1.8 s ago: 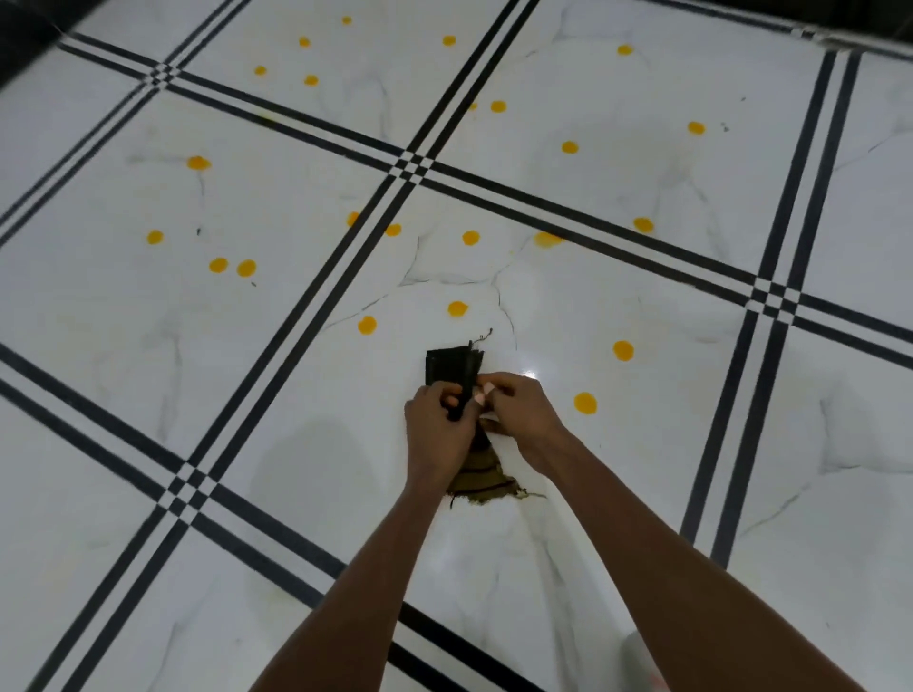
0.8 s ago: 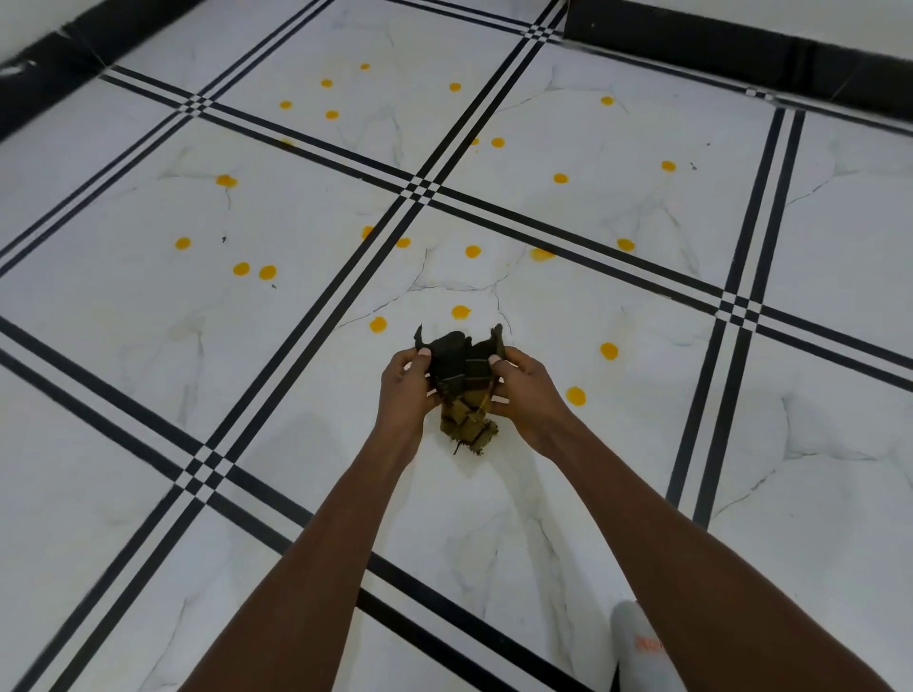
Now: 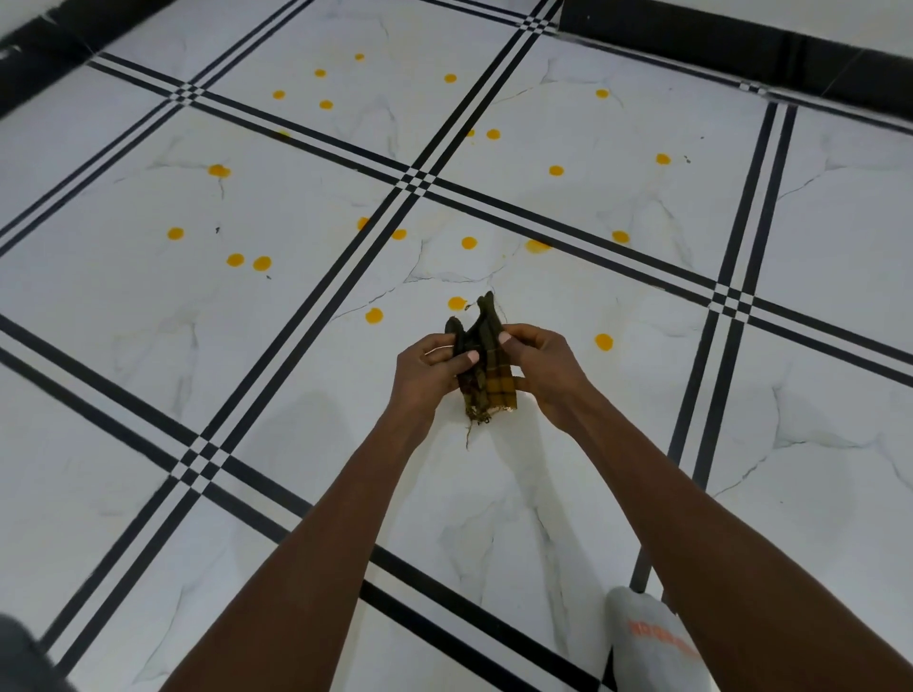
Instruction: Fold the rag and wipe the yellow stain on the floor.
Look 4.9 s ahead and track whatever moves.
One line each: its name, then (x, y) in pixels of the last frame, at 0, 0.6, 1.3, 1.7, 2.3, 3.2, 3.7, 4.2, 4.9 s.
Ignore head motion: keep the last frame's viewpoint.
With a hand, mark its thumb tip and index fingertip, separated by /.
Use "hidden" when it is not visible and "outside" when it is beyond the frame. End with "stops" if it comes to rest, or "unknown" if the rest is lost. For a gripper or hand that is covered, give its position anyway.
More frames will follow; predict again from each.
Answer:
dark green and yellow plaid rag: (482, 364) (610, 299) (592, 339) (531, 326) (446, 233) (463, 245) (520, 248) (621, 244) (526, 291)
left hand: (473, 356)/(462, 339) (496, 354)/(489, 344) (352, 360)/(326, 347) (352, 354)/(316, 328) (341, 357)/(314, 327) (342, 356)/(315, 329) (349, 353)/(322, 326) (480, 263)/(477, 234) (469, 251)/(467, 241)
right hand: (505, 335)/(490, 334) (583, 299)/(574, 291) (568, 330)/(587, 298) (510, 328)/(510, 291) (417, 228)/(428, 203) (435, 245)/(441, 217) (492, 244)/(498, 217) (597, 232)/(610, 211) (500, 292)/(497, 263)

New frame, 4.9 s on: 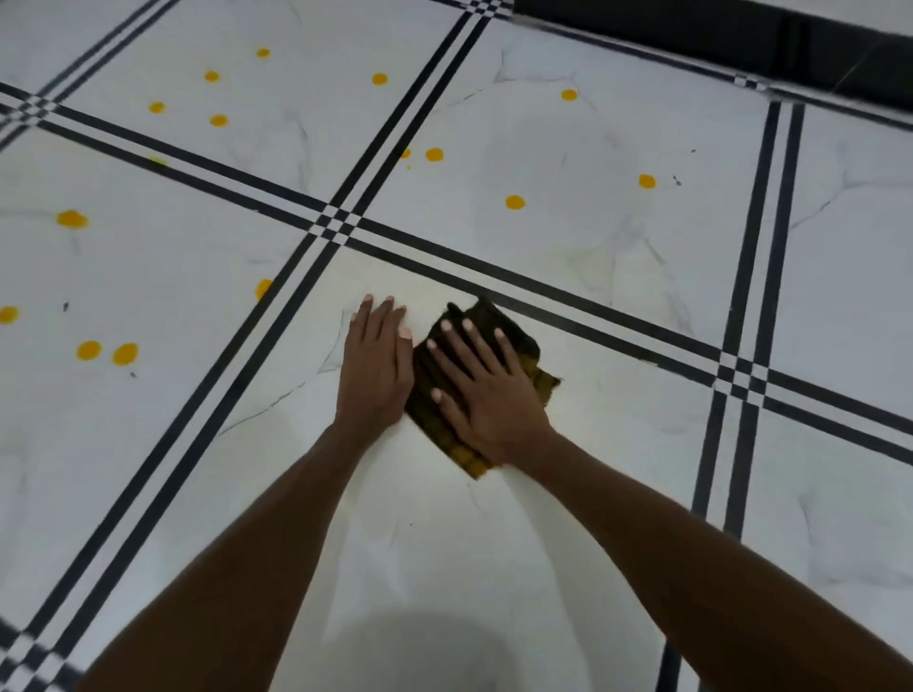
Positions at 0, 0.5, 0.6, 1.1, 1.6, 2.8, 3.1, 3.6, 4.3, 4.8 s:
dark green and yellow plaid rag: (478, 385) (492, 414) (493, 411) (508, 316) (547, 305) (620, 348) (595, 297) (567, 245) (478, 134) (467, 147)
left hand: (399, 332)/(400, 310) (452, 394)/(421, 368) (452, 383)/(429, 368) (440, 352)/(464, 335) (378, 343)/(354, 302) (448, 304)/(427, 267) (447, 266)/(436, 245) (432, 221)/(423, 201) (395, 213)/(375, 182) (392, 217)/(364, 185)
right hand: (444, 385)/(440, 341) (480, 363)/(461, 320) (495, 359)/(493, 337) (555, 372)/(552, 349) (521, 299)/(538, 268) (591, 335)/(592, 299) (562, 295)/(572, 261) (527, 240)/(539, 212) (441, 128)/(442, 109) (428, 148)/(427, 123)

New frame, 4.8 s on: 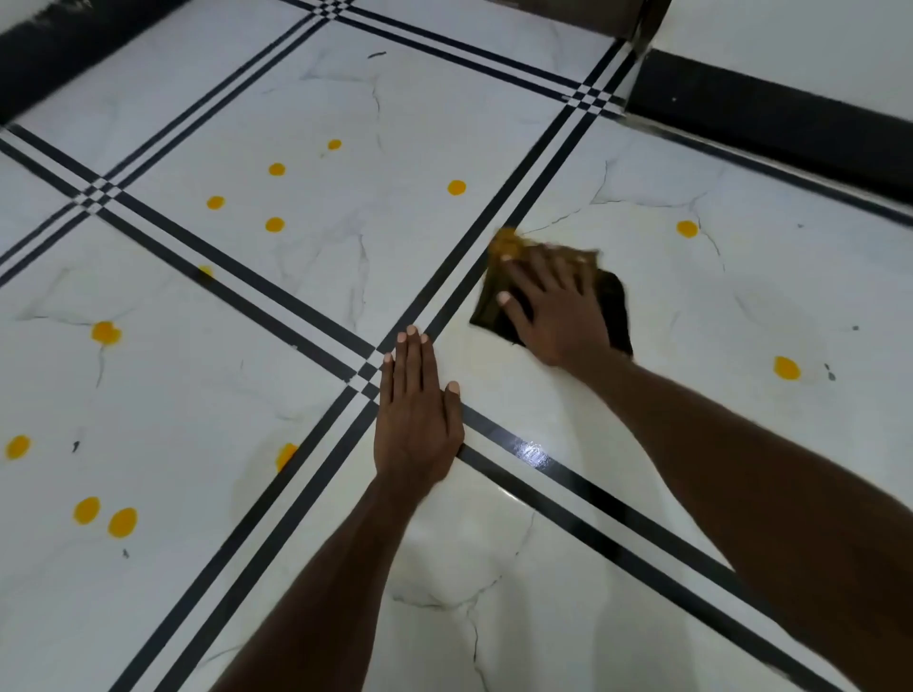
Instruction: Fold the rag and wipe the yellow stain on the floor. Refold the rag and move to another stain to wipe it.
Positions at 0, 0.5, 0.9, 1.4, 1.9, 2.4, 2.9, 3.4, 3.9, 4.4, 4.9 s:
dark green and yellow plaid rag: (551, 297) (586, 283) (647, 311) (781, 333) (746, 248) (685, 231) (613, 460) (621, 422) (669, 436) (688, 436) (704, 384)
left hand: (448, 383)/(419, 337) (439, 380)/(418, 337) (439, 383)/(418, 340) (561, 348)/(565, 302) (555, 347)/(552, 296) (556, 345)/(551, 294) (552, 344)/(549, 297) (548, 340)/(546, 298) (590, 376)/(578, 357) (672, 358)/(656, 346) (703, 338)/(671, 329)
right hand: (502, 297)/(505, 259) (544, 279)/(552, 247) (597, 308)/(611, 272) (729, 320)/(746, 289) (713, 226)/(729, 203) (639, 215)/(660, 188) (551, 457)/(551, 405) (564, 418)/(567, 367) (620, 398)/(640, 364) (706, 423)/(706, 415) (736, 345)/(713, 329)

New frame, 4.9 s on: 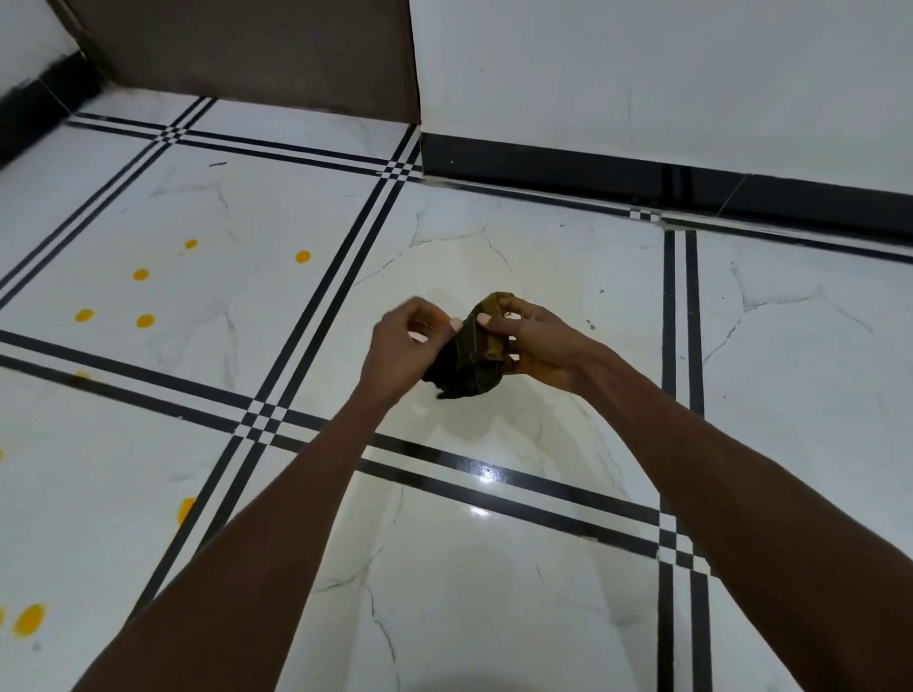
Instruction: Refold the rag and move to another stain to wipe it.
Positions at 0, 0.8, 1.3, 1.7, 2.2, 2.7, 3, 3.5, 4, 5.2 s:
dark green and yellow plaid rag: (474, 350) (485, 336) (465, 360) (431, 325) (468, 358) (464, 307) (455, 316) (446, 315) (448, 268) hidden
left hand: (455, 319)/(442, 319) (479, 344)/(469, 336) (463, 299)/(455, 304) (445, 218)/(439, 222) (399, 329)/(413, 358) (409, 270)/(435, 280) (408, 274)/(404, 272) (399, 267)/(403, 253) (396, 252)/(393, 259) unknown
right hand: (480, 318)/(475, 313) (489, 312)/(485, 311) (483, 319)/(501, 299) (452, 328)/(447, 354) (470, 293)/(460, 305) (483, 252)/(464, 264) (485, 289)/(490, 275) (485, 296)/(492, 280) (492, 243)/(478, 249) unknown

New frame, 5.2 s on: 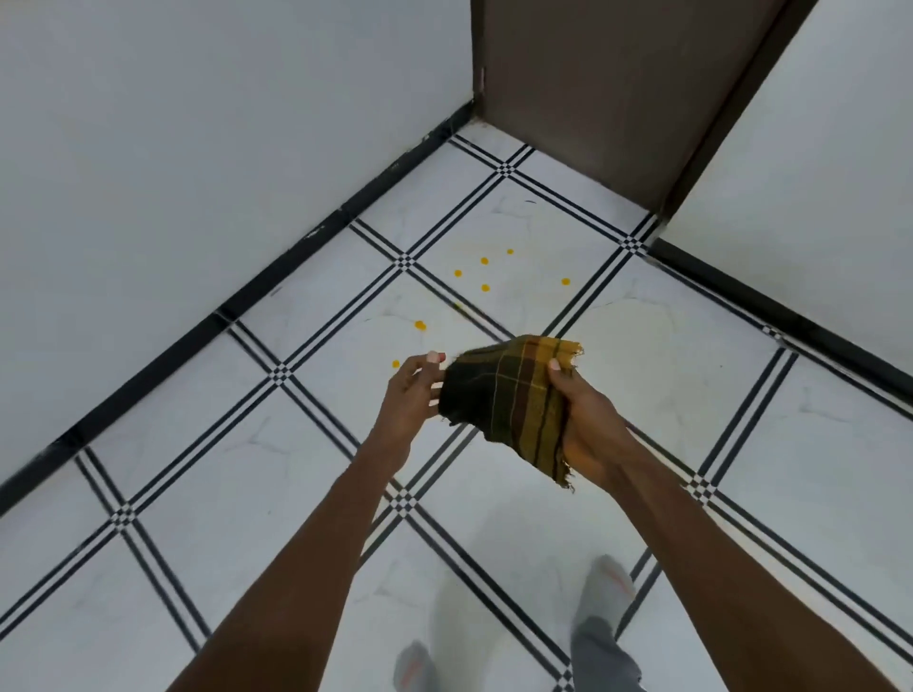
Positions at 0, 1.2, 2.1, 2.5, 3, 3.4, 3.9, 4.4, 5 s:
dark green and yellow plaid rag: (514, 399) (431, 390) (444, 373) (406, 375) (430, 353) (391, 381) (414, 365) (443, 361) (438, 336)
left hand: (436, 357)/(447, 361) (386, 371)/(388, 371) (382, 333)/(382, 319) (379, 332)/(381, 318) (369, 323)/(369, 309) (367, 323)/(370, 309) (375, 325)/(376, 312) (387, 313)/(389, 300) (387, 311)/(388, 297)
right hand: (551, 363)/(525, 360) (404, 402)/(414, 391) (429, 371)/(443, 355) (396, 379)/(398, 360) (418, 355)/(421, 337) (380, 389)/(380, 369) (401, 368)/(406, 350) (433, 366)/(436, 347) (430, 337)/(431, 321)

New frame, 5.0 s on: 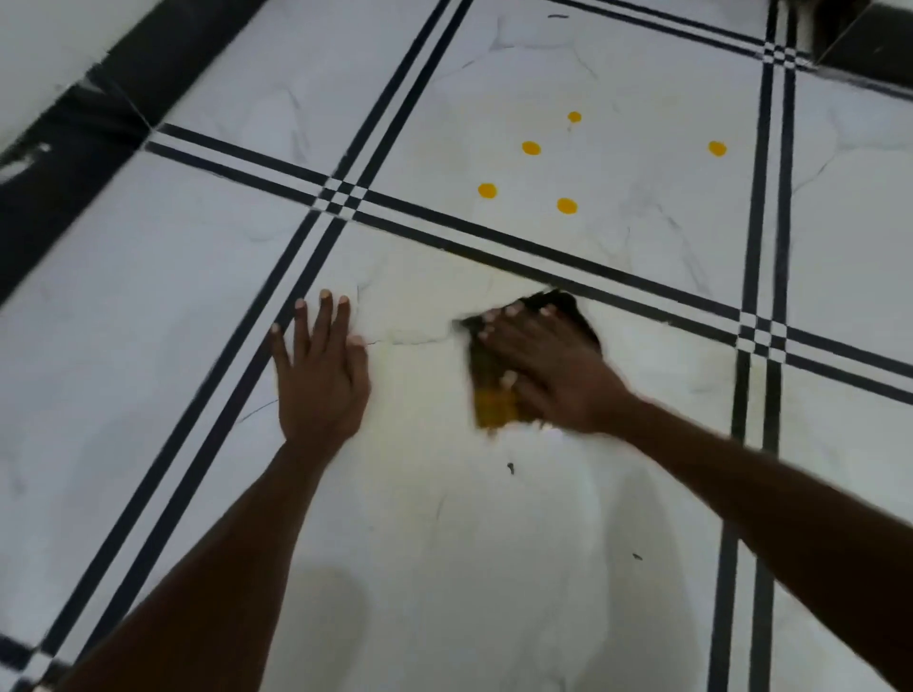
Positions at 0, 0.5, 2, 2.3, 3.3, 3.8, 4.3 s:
dark green and yellow plaid rag: (529, 360) (429, 432) (527, 485) (482, 361) (553, 345) (557, 294) (559, 308)
left hand: (351, 338)/(335, 299) (333, 340)/(339, 313) (342, 383)/(329, 337) (351, 371)/(331, 337) (447, 341)/(470, 337) (357, 319)/(336, 285) (357, 318)/(342, 283)
right hand: (509, 371)/(491, 325) (392, 458)/(373, 407) (481, 497)/(482, 433) (452, 359)/(447, 317) (567, 395)/(582, 384) (532, 291)/(542, 257) (537, 314)/(542, 269)

